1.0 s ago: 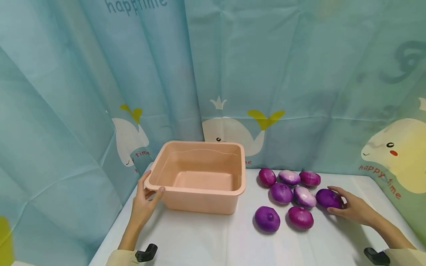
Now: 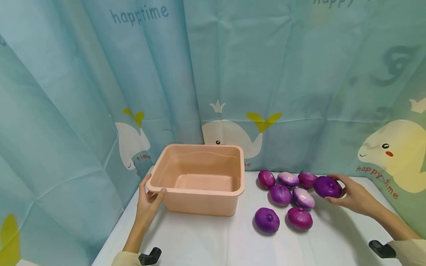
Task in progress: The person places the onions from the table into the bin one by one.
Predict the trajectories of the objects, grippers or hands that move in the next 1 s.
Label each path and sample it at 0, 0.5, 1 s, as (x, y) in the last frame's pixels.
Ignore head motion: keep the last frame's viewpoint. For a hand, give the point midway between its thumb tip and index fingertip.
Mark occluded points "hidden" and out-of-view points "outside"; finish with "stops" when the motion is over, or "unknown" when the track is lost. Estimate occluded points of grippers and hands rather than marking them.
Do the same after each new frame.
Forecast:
dark purple onion: (327, 187) (319, 163) (301, 155)
right hand: (327, 190) (320, 165) (301, 157)

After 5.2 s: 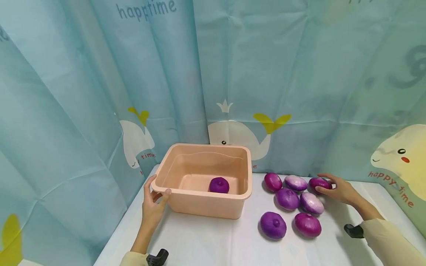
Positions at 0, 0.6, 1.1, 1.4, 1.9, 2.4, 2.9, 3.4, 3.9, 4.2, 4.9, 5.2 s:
magenta onion: (320, 185) (320, 185) (321, 178) (318, 167) (314, 154) (293, 149) (252, 148) (226, 151) (219, 154) (219, 171) (221, 176) (221, 176)
right hand: (319, 183) (319, 185) (320, 181) (318, 169) (314, 157) (292, 151) (251, 150) (224, 153) (217, 157) (215, 155) (231, 152) (255, 154)

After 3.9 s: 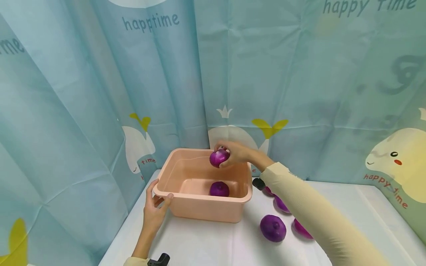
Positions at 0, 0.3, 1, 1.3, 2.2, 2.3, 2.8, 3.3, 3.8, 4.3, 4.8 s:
magenta onion: (220, 158) (220, 174) (223, 179) stops
white and purple onion: (310, 205) (310, 205) (310, 205) (310, 205) (310, 205) (310, 205) (310, 205) (311, 204) (310, 204) (316, 193) (310, 164)
right hand: (218, 160) (216, 159) (232, 155) (255, 158) (300, 181) (303, 183) (311, 198) (309, 204) (308, 205) (314, 193) (307, 166)

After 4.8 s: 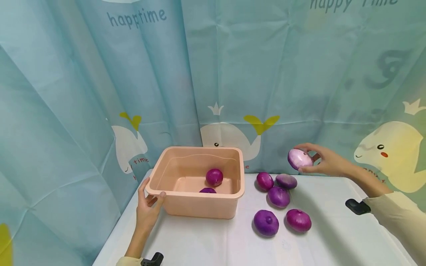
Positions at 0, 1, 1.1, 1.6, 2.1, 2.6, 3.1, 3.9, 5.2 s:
white and purple onion: (300, 160) (271, 146) (264, 145) (229, 148) (208, 156) (203, 159) (203, 160) (180, 187) (180, 187)
right hand: (297, 161) (267, 147) (261, 147) (225, 149) (205, 158) (199, 162) (199, 163) (213, 155) (280, 170)

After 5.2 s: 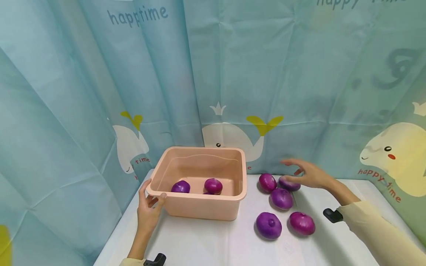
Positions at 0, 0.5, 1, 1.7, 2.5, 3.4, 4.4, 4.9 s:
white and purple onion: (290, 183) (288, 183) (289, 183) (288, 184) (291, 161) (282, 149) (216, 155) (205, 160)
right hand: (283, 172) (288, 178) (288, 182) (286, 183) (289, 163) (280, 151) (213, 158) (202, 164)

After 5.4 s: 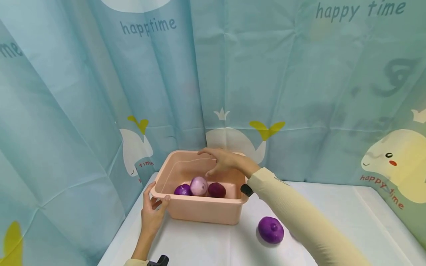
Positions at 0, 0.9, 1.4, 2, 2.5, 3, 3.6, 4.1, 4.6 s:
violet onion: (283, 204) (283, 204) (283, 204) (283, 204) (283, 203) (283, 204) (285, 200) (285, 176) (288, 160)
right hand: (202, 166) (242, 162) (274, 170) (284, 187) (284, 202) (284, 205) (283, 201) (284, 177) (284, 161)

